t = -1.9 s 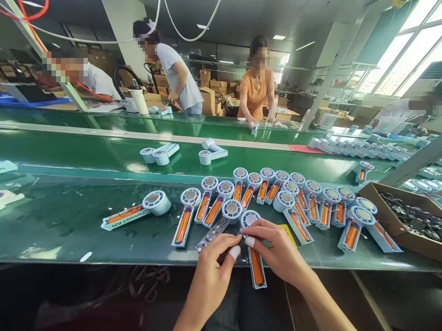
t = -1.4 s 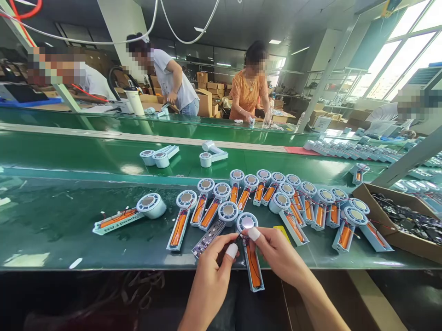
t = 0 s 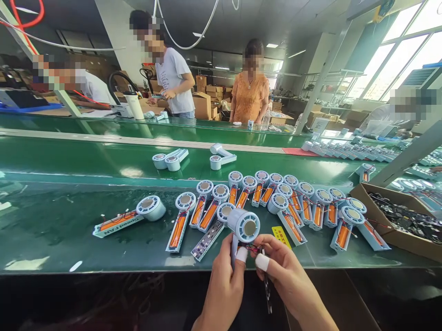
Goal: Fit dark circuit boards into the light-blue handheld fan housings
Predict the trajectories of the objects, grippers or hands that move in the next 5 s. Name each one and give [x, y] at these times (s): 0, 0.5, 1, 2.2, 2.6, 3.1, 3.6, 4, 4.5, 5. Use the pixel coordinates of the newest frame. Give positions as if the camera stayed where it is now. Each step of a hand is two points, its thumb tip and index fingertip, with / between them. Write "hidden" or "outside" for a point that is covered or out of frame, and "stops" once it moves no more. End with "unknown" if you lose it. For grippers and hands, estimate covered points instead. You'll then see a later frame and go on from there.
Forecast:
light-blue handheld fan housing: [241, 239] [239, 238] [241, 239] [245, 243] [244, 236] [247, 233] [261, 227] [257, 226] stops
dark circuit board: [266, 283] [259, 273] [272, 250] [257, 260] [253, 257] [249, 253] [263, 237] [260, 239] stops
left hand: [243, 250]/[240, 235] [234, 245]/[234, 233] [242, 247]/[239, 235] [240, 250]/[237, 239] [240, 247]/[234, 233] [247, 239]/[245, 230] [222, 248]/[222, 237] [221, 256]/[224, 239] [220, 256]/[223, 237] [220, 250]/[223, 232]
right hand: [258, 255]/[255, 243] [253, 281]/[252, 279] [262, 246]/[262, 241] [254, 262]/[252, 260] [257, 268]/[257, 238] [255, 275]/[257, 236] [263, 254]/[268, 226] [263, 253]/[259, 232] [262, 254]/[258, 233] [259, 248]/[254, 231]

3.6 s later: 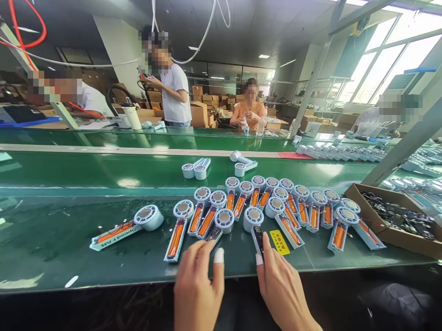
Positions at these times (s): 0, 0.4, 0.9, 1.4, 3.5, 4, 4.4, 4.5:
light-blue handheld fan housing: [257, 231] [254, 229] [252, 228] [251, 230] [262, 236] [305, 168] [324, 170] [324, 170]
light-blue fan housing with circuit board: [217, 233] [221, 234] [219, 234] [219, 235] [269, 224] [297, 169] [317, 171] [317, 171]
dark circuit board: [260, 241] [257, 243] [256, 241] [256, 244] [277, 246] hidden hidden hidden
right hand: [261, 257]/[264, 229] [261, 257]/[257, 236] [260, 258]/[256, 237] [257, 252]/[251, 235] [266, 254]/[263, 238] [294, 171]/[298, 168] [303, 190]/[306, 196] [288, 232]/[290, 221]

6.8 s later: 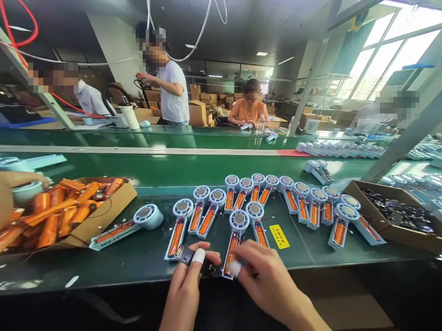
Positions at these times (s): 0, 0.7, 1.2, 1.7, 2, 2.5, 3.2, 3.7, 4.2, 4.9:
light-blue handheld fan housing: [235, 239] [239, 247] [239, 246] [239, 249] [239, 249] [239, 250] [237, 245] [231, 251] stops
dark circuit board: [200, 264] [220, 255] [215, 250] [219, 254] [222, 256] [225, 254] [223, 251] [221, 254] [218, 256] [217, 259]
left hand: [202, 249]/[206, 246] [234, 247]/[235, 244] [231, 242]/[232, 251] unknown
right hand: [231, 258]/[226, 255] [241, 243]/[234, 242] [237, 251]/[227, 247] [237, 250]/[228, 253] [238, 251]/[235, 259] [237, 251]/[235, 258] [235, 246]/[226, 244] [251, 260]/[233, 260] [231, 244]/[224, 246] [231, 249]/[223, 245]

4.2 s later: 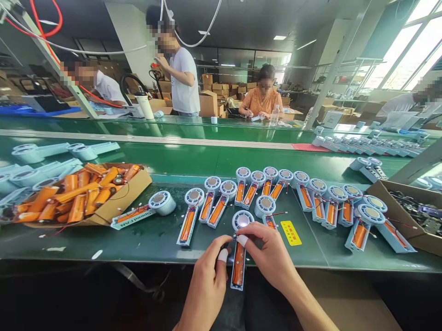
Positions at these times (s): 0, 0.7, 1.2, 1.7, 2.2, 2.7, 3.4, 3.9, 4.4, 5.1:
dark circuit board: [229, 246] [227, 249] [225, 247] [224, 251] [219, 257] [216, 254] [219, 250] [220, 244] [220, 251] [223, 249]
left hand: [222, 252]/[232, 238] [224, 250]/[232, 241] [229, 245]/[236, 249] [227, 249]/[230, 240] [226, 255]/[232, 242] [226, 250]/[231, 240] [221, 251]/[228, 233] [213, 260]/[234, 240] [220, 256]/[227, 243] [220, 254]/[230, 242]
right hand: [242, 236]/[234, 237] [242, 241]/[234, 236] [238, 248]/[227, 247] [241, 241]/[235, 246] [241, 239]/[235, 249] [239, 238]/[231, 239] [258, 257]/[238, 258] [242, 247]/[237, 252] [237, 242]/[229, 245] [236, 242]/[228, 245]

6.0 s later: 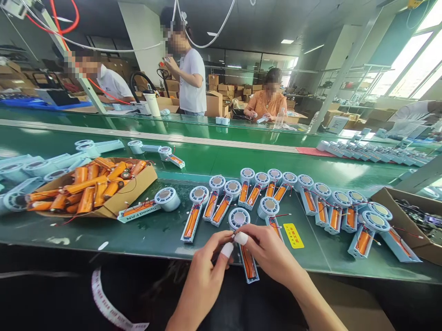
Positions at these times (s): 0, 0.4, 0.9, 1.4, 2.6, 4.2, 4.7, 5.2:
light-blue handheld fan housing: [244, 241] [242, 248] [241, 252] [242, 248] [245, 252] [243, 221] [242, 220] [241, 218]
dark circuit board: [231, 243] [257, 288] [258, 300] [275, 289] [254, 261] [244, 239] [243, 236] [241, 232]
left hand: [230, 246]/[237, 234] [232, 237]/[241, 252] [237, 236]/[248, 247] [252, 258]/[250, 243] [244, 249]/[248, 238] [237, 229]/[236, 224] unknown
right hand: [237, 236]/[234, 245] [240, 252]/[238, 252] [257, 258]/[255, 262] [264, 242]/[266, 256] [254, 254]/[260, 282] [238, 269]/[246, 225] outside/[437, 204] [402, 213]/[384, 211]

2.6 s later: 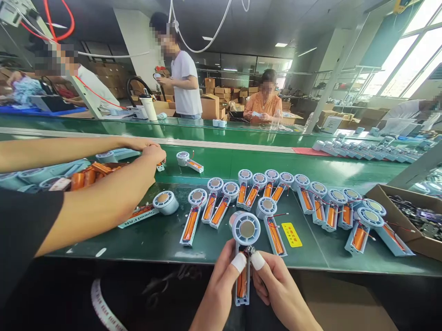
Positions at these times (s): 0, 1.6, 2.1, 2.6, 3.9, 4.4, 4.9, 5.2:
light-blue handheld fan housing: [244, 252] [241, 222] [240, 221] [239, 219] [232, 223] stops
light-blue handheld fan housing: [271, 225] [271, 225] [271, 225] [271, 225] [270, 234] [270, 242] [269, 243] [266, 243]
dark circuit board: [253, 260] [243, 240] [241, 236] [238, 232] [231, 234] stops
dark circuit board: hidden hidden hidden [386, 200] [257, 238] [260, 242] [263, 248] [248, 232]
left hand: [243, 249]/[246, 239] [236, 230]/[235, 225] unknown
right hand: [252, 254]/[259, 281] [237, 270]/[245, 225] [439, 189]/[426, 199] [394, 209]/[377, 207] [275, 233]/[265, 220] [272, 229]/[272, 219] [272, 234]/[266, 216] [279, 238]/[270, 225]

